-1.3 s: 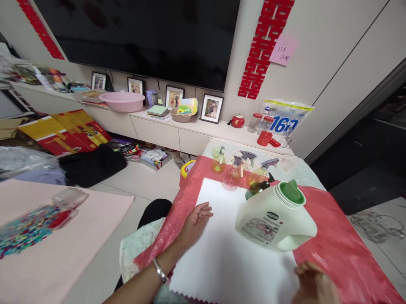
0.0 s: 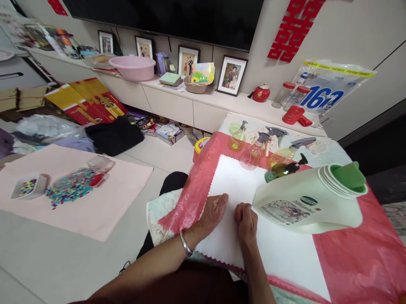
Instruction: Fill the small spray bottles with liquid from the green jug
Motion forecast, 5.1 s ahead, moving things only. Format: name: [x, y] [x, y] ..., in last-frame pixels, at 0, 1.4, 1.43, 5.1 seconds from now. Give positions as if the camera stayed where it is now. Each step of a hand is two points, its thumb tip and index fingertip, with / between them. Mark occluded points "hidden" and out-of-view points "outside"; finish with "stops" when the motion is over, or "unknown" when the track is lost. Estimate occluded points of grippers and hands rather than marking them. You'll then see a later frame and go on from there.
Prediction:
dark green spray bottle: [278, 171] [278, 171] [278, 171] [232, 194]
black spray head with tube: [298, 163] [298, 163] [298, 163] [235, 185]
ribbed yellow spray bottle with grey trigger: [282, 156] [282, 156] [282, 156] [329, 180]
left hand: [227, 193]/[221, 211] [230, 195]/[220, 210] [230, 195]/[220, 210] [238, 192]/[237, 185]
right hand: [247, 203]/[240, 221] [247, 203]/[240, 221] [247, 203]/[240, 221] [336, 180]/[340, 186]

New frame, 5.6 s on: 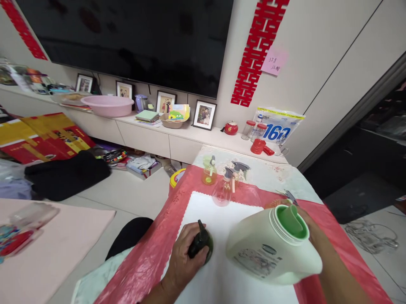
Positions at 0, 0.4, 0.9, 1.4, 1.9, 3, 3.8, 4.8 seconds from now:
black spray head with tube: [201, 235] [200, 236] [199, 235] [199, 236] [201, 235] [204, 234] [203, 236] [209, 229]
ribbed yellow spray bottle with grey trigger: [283, 203] [276, 197] [253, 190] [247, 190] stops
left hand: [206, 244]/[206, 233] [206, 244]/[206, 233] [206, 243]/[206, 233] [206, 244]/[206, 233] [206, 246]/[206, 233] [214, 269]/[208, 230] [213, 265]/[204, 228] [213, 272]/[203, 227]

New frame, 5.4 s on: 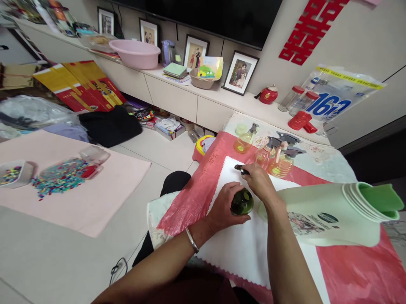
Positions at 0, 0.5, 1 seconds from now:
black spray head with tube: [242, 170] [237, 176] [237, 176]
right hand: [244, 175]/[239, 168] [270, 192]/[264, 178] [383, 237]/[385, 223]

